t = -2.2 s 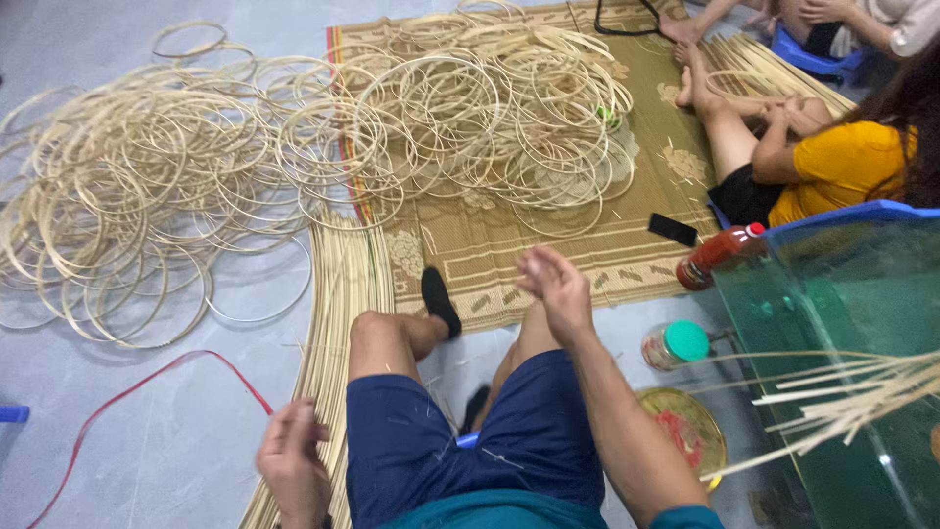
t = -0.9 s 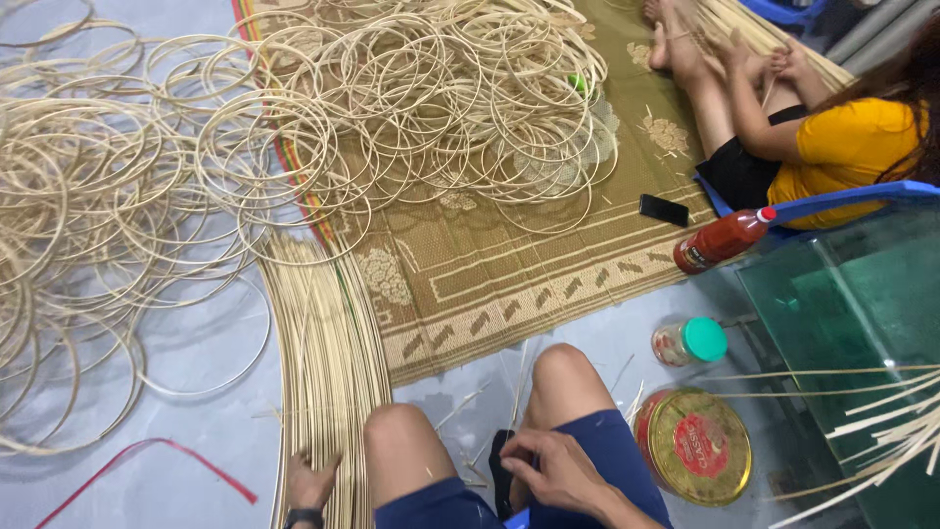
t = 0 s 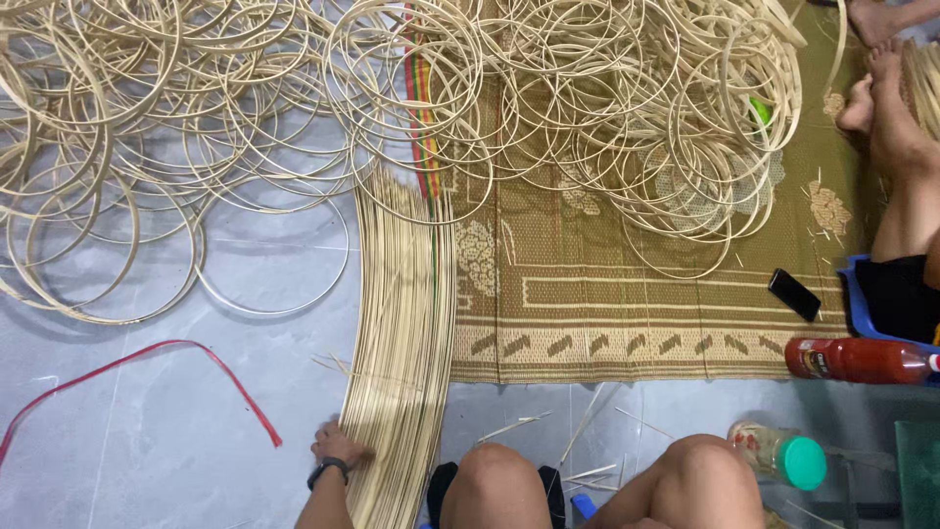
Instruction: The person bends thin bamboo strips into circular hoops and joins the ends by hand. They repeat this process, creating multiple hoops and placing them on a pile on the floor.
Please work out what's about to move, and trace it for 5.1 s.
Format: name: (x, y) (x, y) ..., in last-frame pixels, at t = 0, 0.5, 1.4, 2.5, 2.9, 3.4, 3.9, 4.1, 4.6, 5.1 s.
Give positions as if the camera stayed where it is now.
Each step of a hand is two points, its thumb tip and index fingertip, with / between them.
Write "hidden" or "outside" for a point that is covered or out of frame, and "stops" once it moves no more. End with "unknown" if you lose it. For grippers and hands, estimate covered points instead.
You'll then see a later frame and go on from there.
bundle of flat bamboo strips: (374, 426) (344, 443) (143, 322) outside outside outside outside outside outside outside
left hand: (375, 450)/(331, 412) (345, 449)/(329, 436) outside/(206, 525) outside outside/(574, 525) outside (579, 527)/(575, 491) outside/(607, 528) outside outside

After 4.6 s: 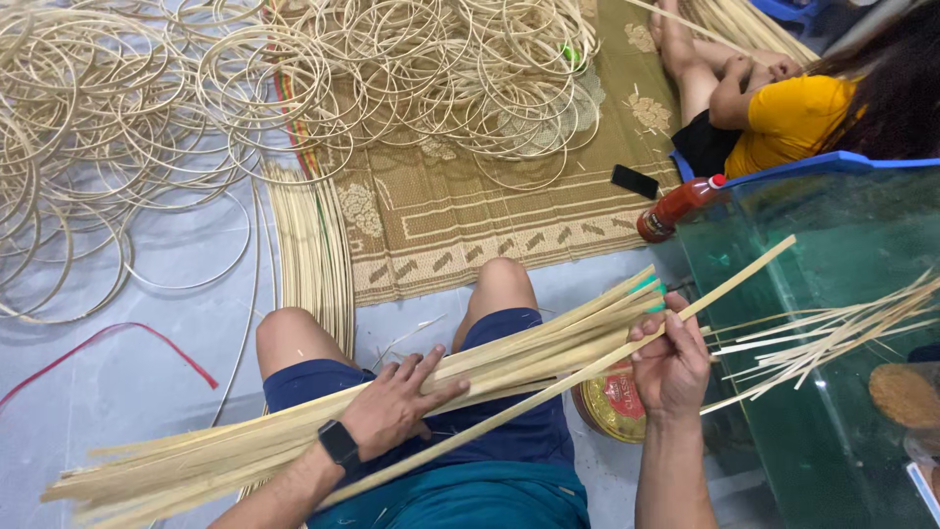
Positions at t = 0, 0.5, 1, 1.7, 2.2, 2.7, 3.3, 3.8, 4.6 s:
bundle of flat bamboo strips: (374, 408) (429, 409) stops
flat bamboo hoop strip: (558, 388) (562, 377) (566, 340) (497, 298) (426, 344) (381, 361) (378, 353) (380, 350) (426, 322)
left hand: (430, 439)/(468, 377) (340, 449)/(358, 446) (210, 392)/(204, 389) (59, 339)/(61, 330) outside (366, 258)/(369, 273) (397, 274)/(397, 287) (399, 281)/(404, 290) (350, 288)/(355, 298)
right hand: (676, 318)/(666, 296) (711, 303)/(702, 288) (806, 268)/(769, 252) (771, 272)/(763, 257) (720, 169)/(738, 153) (446, 302)/(390, 279) (434, 277)/(420, 257) (437, 284)/(412, 278) (511, 283)/(508, 264)

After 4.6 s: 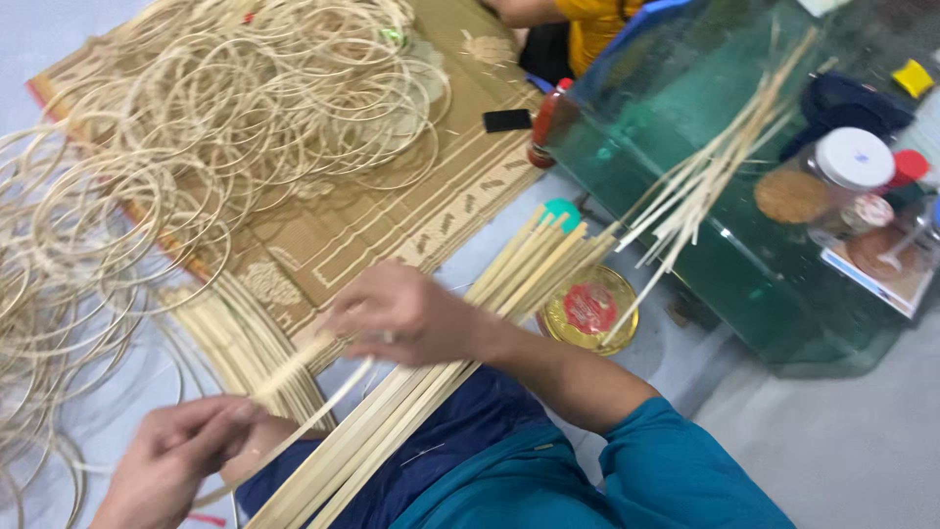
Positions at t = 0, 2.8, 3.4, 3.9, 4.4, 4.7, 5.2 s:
flat bamboo hoop strip: (316, 411) hidden (263, 337) (267, 341) (294, 336) (288, 338) (309, 318)
thin bamboo binding strip: hidden (512, 231) (285, 409) (285, 411) (300, 397) (267, 383) (265, 431)
right hand: (363, 339)/(345, 326) (497, 303)/(484, 285) (293, 411)/(302, 409) (303, 411)/(313, 412) (296, 387)/(297, 389) (268, 388)/(267, 378) (235, 458)/(220, 459)

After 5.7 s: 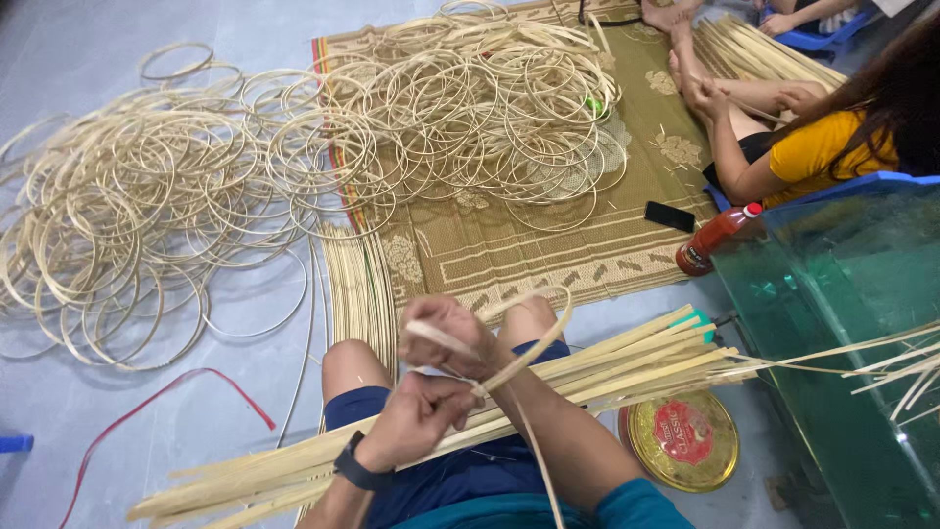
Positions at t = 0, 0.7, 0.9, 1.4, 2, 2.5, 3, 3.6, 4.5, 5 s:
flat bamboo hoop strip: (514, 335) (404, 268) (426, 283) (436, 275) (543, 343) (437, 272) (546, 343) (429, 283) (378, 338) (427, 401)
thin bamboo binding strip: (521, 416) (433, 307) (427, 337) (390, 355) (439, 253) (392, 367) (465, 323) (405, 356) (439, 295) (412, 349)
left hand: (467, 400)/(473, 407) (431, 349)/(440, 347) (437, 362)/(444, 361) (439, 345)/(441, 340) (483, 404)/(492, 409) (434, 350)/(443, 350) (490, 405)/(496, 410) (394, 350)/(400, 328) (383, 402)/(390, 400) (399, 373)/(407, 370)
right hand: (436, 315)/(418, 325) (471, 330)/(472, 297) (435, 349)/(434, 337) (427, 369)/(414, 355) (425, 306)/(416, 308) (430, 374)/(427, 365) (441, 325)/(439, 332) (417, 391)/(418, 383) (394, 389)/(392, 388) (416, 356)/(421, 353)

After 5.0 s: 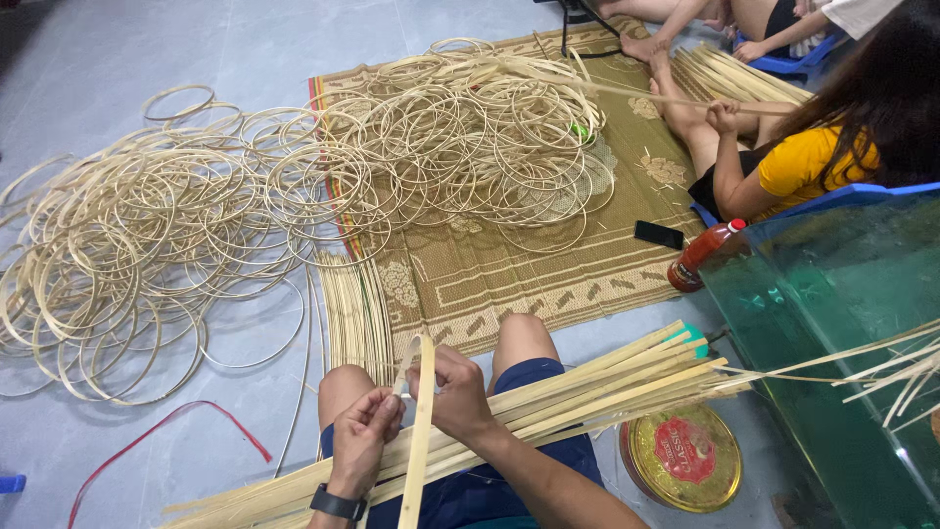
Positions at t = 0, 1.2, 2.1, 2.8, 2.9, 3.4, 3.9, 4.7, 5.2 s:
flat bamboo hoop strip: (420, 426) (430, 357) (445, 330) (479, 300) (492, 315) (494, 375) (493, 427) (494, 397) (489, 365)
thin bamboo binding strip: (404, 375) (300, 390) (436, 482) (419, 306) (408, 300) (427, 325) (411, 421) (477, 309) (556, 244)
left hand: (392, 400)/(400, 397) (316, 311)/(305, 302) (387, 340)/(403, 324) (388, 349)/(381, 353) (401, 345)/(400, 356) (389, 353)/(397, 359) (382, 330)/(415, 373) (388, 329)/(403, 358) (370, 334)/(387, 363)
right hand: (407, 380)/(412, 377) (559, 313)/(535, 320) (411, 390)/(425, 404) (432, 289)/(426, 292) (422, 269)/(417, 269) (453, 314)/(448, 320) (421, 359)/(432, 343) (453, 310)/(498, 311) (518, 249)/(527, 276)

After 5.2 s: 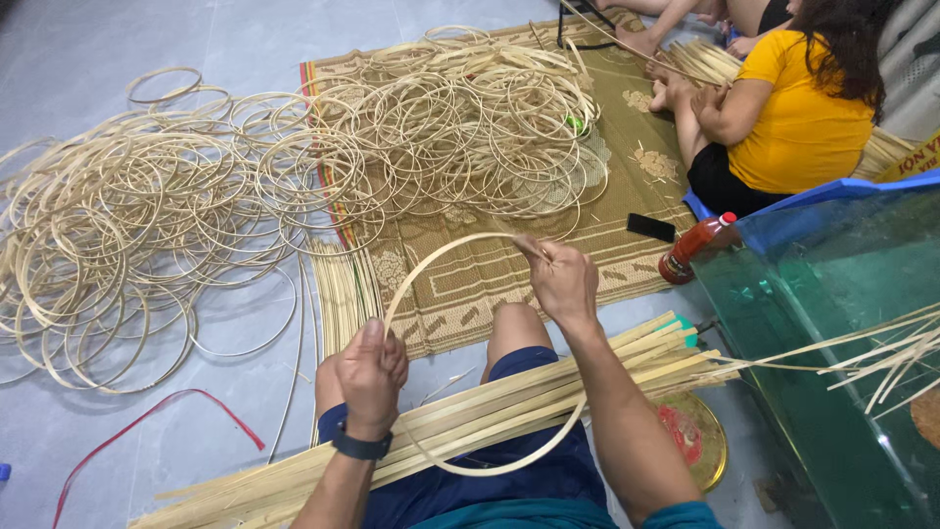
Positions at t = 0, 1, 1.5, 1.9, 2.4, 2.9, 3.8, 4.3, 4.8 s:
flat bamboo hoop strip: (488, 356) (436, 286) (386, 152) hidden hidden hidden hidden hidden hidden
thin bamboo binding strip: (558, 235) (562, 235) (540, 245) (532, 290) (544, 293) (552, 301) (857, 309) (836, 281) (487, 325)
flat bamboo hoop strip: hidden hidden hidden hidden (460, 429) (401, 426) (468, 378) (471, 389) (423, 410)
left hand: (369, 323)/(386, 352) (294, 319)/(322, 332) (354, 391)/(360, 390) (424, 419)/(422, 415) (438, 449)/(443, 439) (406, 429)/(416, 422) (235, 451)/(227, 456) (86, 405)/(75, 404) (359, 304)/(379, 303)
right hand: (520, 239)/(528, 268) (559, 261)/(535, 265) (493, 267)/(486, 268) (521, 301)/(511, 309) (521, 316)/(513, 326) (542, 306)/(529, 320) (778, 284)/(825, 274) (744, 237)/(766, 220) (481, 318)/(431, 319)

